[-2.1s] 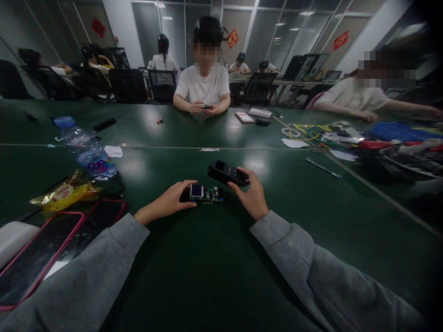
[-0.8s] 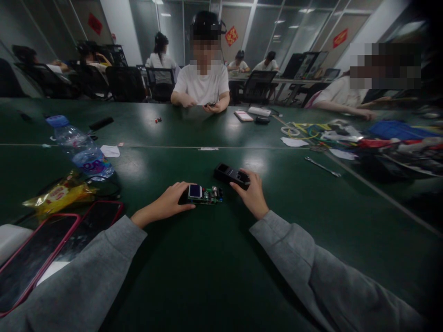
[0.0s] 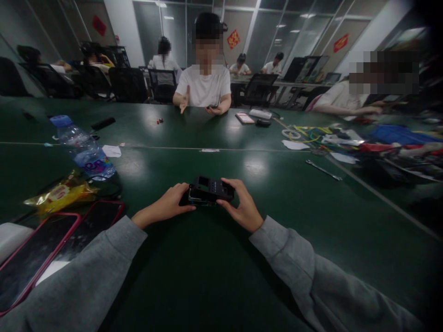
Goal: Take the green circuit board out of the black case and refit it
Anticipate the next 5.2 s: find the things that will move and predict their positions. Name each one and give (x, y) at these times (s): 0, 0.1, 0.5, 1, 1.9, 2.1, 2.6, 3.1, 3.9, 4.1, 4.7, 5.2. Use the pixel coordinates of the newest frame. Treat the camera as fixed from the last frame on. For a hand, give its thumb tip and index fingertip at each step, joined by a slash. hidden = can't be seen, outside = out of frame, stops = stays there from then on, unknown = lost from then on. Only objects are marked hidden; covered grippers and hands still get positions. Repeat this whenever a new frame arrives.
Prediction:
black case cover: (214, 188) (211, 191) (207, 195) (207, 194) (207, 195) (207, 194) (207, 195) (207, 195) (207, 195) (207, 195) (206, 196) (208, 191)
left hand: (195, 208)/(197, 189) (195, 208)/(196, 187) (195, 213)/(196, 180) (197, 210)/(199, 183) (196, 209)/(199, 185) (196, 209)/(198, 185) (190, 183)/(193, 174) (181, 178)/(167, 186) (184, 185)/(173, 194) (183, 189)/(176, 199) (184, 190)/(179, 199) (193, 201)/(192, 175)
right hand: (218, 200)/(222, 180) (217, 202)/(219, 182) (214, 208)/(211, 189) (214, 208)/(214, 184) (214, 208)/(214, 185) (214, 208)/(214, 185) (229, 192)/(231, 190) (230, 193)/(239, 207) (214, 208)/(217, 183) (212, 210)/(213, 184) (214, 209)/(213, 188) (216, 203)/(216, 186)

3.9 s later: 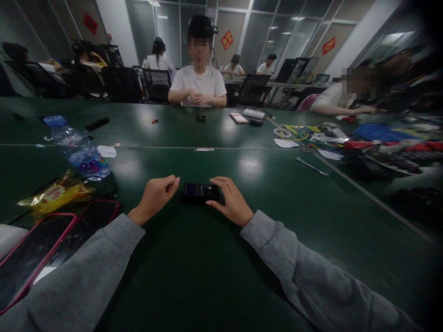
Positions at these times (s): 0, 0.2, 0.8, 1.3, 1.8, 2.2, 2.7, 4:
black case cover: (201, 192) (201, 192) (201, 193) (203, 188) (218, 174) (223, 174) (220, 175) (218, 179)
left hand: (179, 182)/(169, 192) (179, 186)/(171, 196) (180, 188)/(174, 196) (188, 197)/(187, 173) (188, 205)/(191, 180) (189, 205)/(192, 181) stops
right hand: (208, 204)/(210, 180) (207, 206)/(207, 181) (208, 205)/(207, 185) (210, 199)/(210, 183) (224, 181)/(228, 171) (227, 178)/(232, 171) (225, 180)/(229, 172) (220, 186)/(225, 174)

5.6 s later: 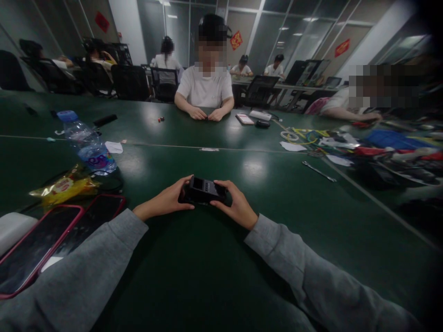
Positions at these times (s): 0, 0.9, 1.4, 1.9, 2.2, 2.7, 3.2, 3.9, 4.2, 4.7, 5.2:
black case cover: (208, 189) (201, 194) (202, 193) (201, 193) (202, 193) (220, 177) (223, 179) (222, 179) (223, 179) (225, 178) (207, 192)
right hand: (213, 203)/(214, 183) (208, 209)/(208, 189) (209, 209)/(208, 188) (209, 209)/(208, 186) (209, 209)/(209, 186) (223, 191)/(231, 172) (227, 187)/(231, 173) (228, 187)/(231, 174) (228, 187)/(231, 174) (227, 186)/(234, 172) (212, 204)/(214, 183)

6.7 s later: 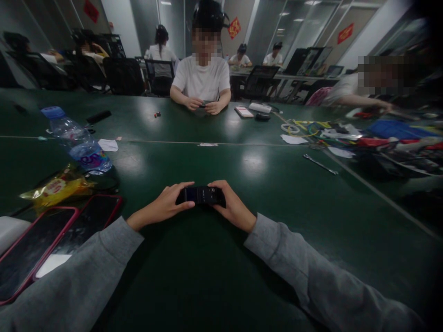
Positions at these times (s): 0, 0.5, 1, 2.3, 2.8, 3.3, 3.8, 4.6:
black case cover: (203, 195) (201, 194) (203, 196) (203, 192) (206, 190) (223, 172) (228, 173) (209, 186)
green circuit board with screen on black base: (200, 203) (200, 202) (201, 204) (201, 200) (201, 199) (201, 192) (202, 192) (201, 197)
right hand: (212, 204)/(209, 186) (218, 189)/(216, 179) (219, 190)/(218, 177) (220, 185)/(215, 184) (212, 201)/(212, 182) (225, 183)/(233, 170) (227, 182)/(238, 169) (214, 198)/(217, 180)

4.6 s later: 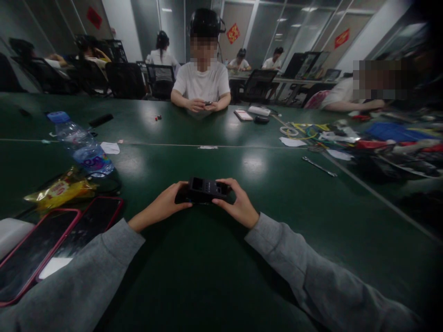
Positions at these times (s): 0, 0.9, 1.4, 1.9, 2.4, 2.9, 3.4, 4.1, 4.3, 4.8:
black case cover: (209, 188) (204, 200) (204, 199) (203, 198) (203, 197) (204, 192) (208, 191) (227, 176) stops
green circuit board with screen on black base: (201, 199) (202, 210) (202, 210) (201, 207) (202, 205) (202, 200) (202, 201) (204, 194) stops
right hand: (214, 200)/(217, 182) (212, 211)/(210, 194) (215, 200)/(214, 188) (216, 196)/(215, 188) (216, 194)/(215, 189) (218, 190)/(213, 188) (211, 202)/(214, 186) (227, 183)/(234, 173) (227, 184)/(236, 169) (228, 184)/(233, 171)

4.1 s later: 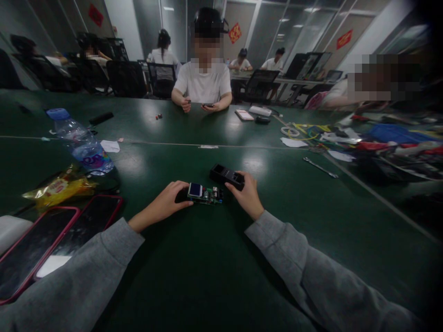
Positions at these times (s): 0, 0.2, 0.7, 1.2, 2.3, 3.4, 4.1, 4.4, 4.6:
black case cover: (227, 176) (227, 176) (226, 176) (226, 176) (208, 189) (203, 196) stops
green circuit board with screen on black base: (204, 194) (203, 194) (203, 194) (203, 194) (202, 200) (201, 204) stops
right hand: (227, 183)/(235, 173) (227, 184)/(237, 168) (228, 184)/(234, 171) (228, 185)/(233, 172) (212, 202)/(215, 183) (217, 196)/(215, 181) (217, 197)/(216, 184) stops

